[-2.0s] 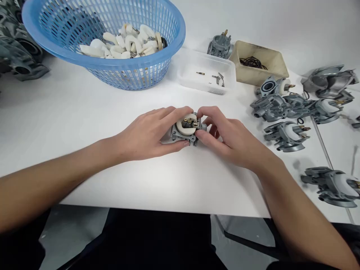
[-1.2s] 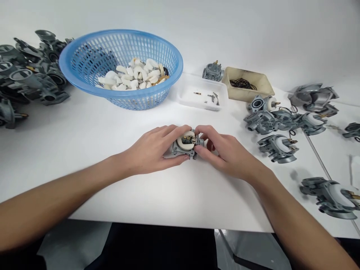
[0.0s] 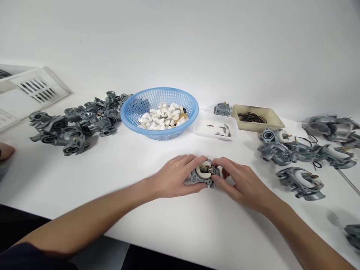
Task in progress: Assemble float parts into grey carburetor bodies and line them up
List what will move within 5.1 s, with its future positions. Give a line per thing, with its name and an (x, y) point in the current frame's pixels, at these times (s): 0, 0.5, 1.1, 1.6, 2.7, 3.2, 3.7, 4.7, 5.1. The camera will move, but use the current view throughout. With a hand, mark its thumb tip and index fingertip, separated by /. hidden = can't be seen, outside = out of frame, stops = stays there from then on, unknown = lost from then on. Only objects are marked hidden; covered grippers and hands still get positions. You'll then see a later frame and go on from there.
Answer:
grey carburetor with white float: (204, 173) (203, 174) (206, 179) outside outside outside (359, 196) stops
grey carburetor body: (103, 126) (103, 126) (103, 126) (103, 126) (103, 126) (100, 125) (94, 129) (208, 175) (208, 175)
left hand: (204, 185)/(209, 160) (204, 187)/(209, 159) (196, 164)/(200, 150) (200, 176)/(200, 171) (198, 179)/(199, 172) (99, 124)/(97, 117) (96, 128)/(90, 122) (188, 177)/(196, 179) (186, 175)/(192, 178)
right hand: (214, 175)/(211, 167) (211, 182)/(212, 162) (211, 189)/(201, 169) (355, 177)/(355, 154) (356, 184)/(351, 181) unknown

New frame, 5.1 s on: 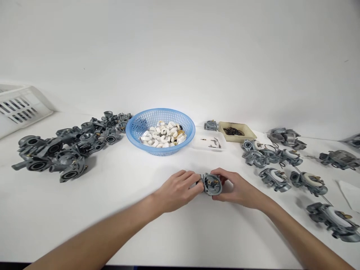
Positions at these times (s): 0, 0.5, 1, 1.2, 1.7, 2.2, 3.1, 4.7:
white plastic float: hidden hidden (170, 131) (171, 129) (215, 167) (216, 180) (213, 181) (212, 182)
left hand: (195, 186)/(200, 187) (195, 188)/(201, 187) (196, 194)/(198, 180) (196, 193)/(199, 181) (203, 199)/(199, 191) (206, 200)/(201, 178) (199, 195)/(202, 177) (205, 197)/(206, 177)
right hand: (214, 198)/(209, 179) (181, 133)/(178, 128) (168, 138)/(169, 135) (170, 137)/(171, 134) (214, 175)/(209, 163) (217, 186)/(208, 175) (222, 200)/(217, 173) (217, 144)/(217, 143)

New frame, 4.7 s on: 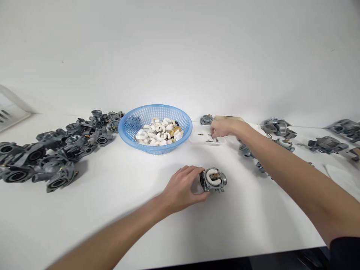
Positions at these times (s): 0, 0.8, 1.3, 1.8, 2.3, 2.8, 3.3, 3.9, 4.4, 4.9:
small metal hinge pin: hidden hidden (213, 139) (220, 166) (221, 167) (220, 169) (221, 169) (220, 171) (217, 171) (216, 173)
left hand: (207, 192)/(206, 172) (208, 193)/(207, 172) (207, 193)/(207, 171) (210, 186)/(209, 165) (214, 182)/(212, 170) (214, 183)/(212, 170) (215, 183)/(213, 171) (217, 186)/(213, 173) (214, 184)/(210, 171) (213, 183)/(209, 170)

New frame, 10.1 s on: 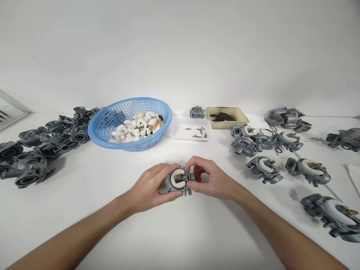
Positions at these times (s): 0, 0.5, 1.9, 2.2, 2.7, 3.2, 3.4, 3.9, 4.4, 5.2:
grey carburetor body: (180, 181) (180, 181) (179, 182) (178, 182) (176, 182) (167, 188) (165, 189) (169, 189) (181, 186) (355, 151)
white plastic float: (178, 178) (179, 178) (179, 179) (178, 179) (178, 179) (178, 179) (177, 179) (180, 180) (192, 177) (357, 145)
left hand: (180, 191)/(181, 168) (180, 192)/(181, 168) (182, 194)/(182, 169) (182, 194)/(182, 169) (182, 194)/(181, 169) (180, 196)/(181, 167) (177, 198)/(178, 172) (175, 194)/(174, 180) (175, 196)/(180, 161) (173, 182)/(176, 178)
right hand: (187, 185)/(188, 175) (188, 186)/(188, 175) (187, 185)/(187, 176) (187, 185)/(187, 176) (186, 186)/(187, 176) (182, 200)/(178, 164) (178, 203)/(171, 169) (185, 196)/(173, 176) (198, 193)/(187, 169) (357, 153)/outside

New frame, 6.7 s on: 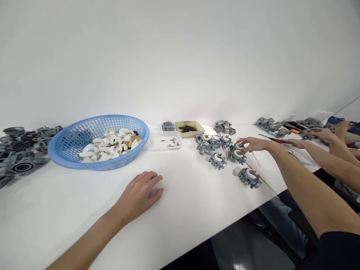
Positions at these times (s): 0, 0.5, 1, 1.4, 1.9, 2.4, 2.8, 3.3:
left hand: (159, 187)/(161, 181) (159, 187)/(162, 180) (159, 188)/(162, 181) (159, 187)/(162, 180) (159, 187)/(162, 181) (160, 191)/(161, 182) (153, 184)/(154, 176) outside
right hand: (240, 150)/(235, 145) (241, 148)/(239, 145) (240, 148)/(238, 146) (239, 148)/(237, 146) (233, 136)/(233, 130) (176, 163)/(171, 160) (173, 177)/(167, 177) (175, 183)/(173, 188)

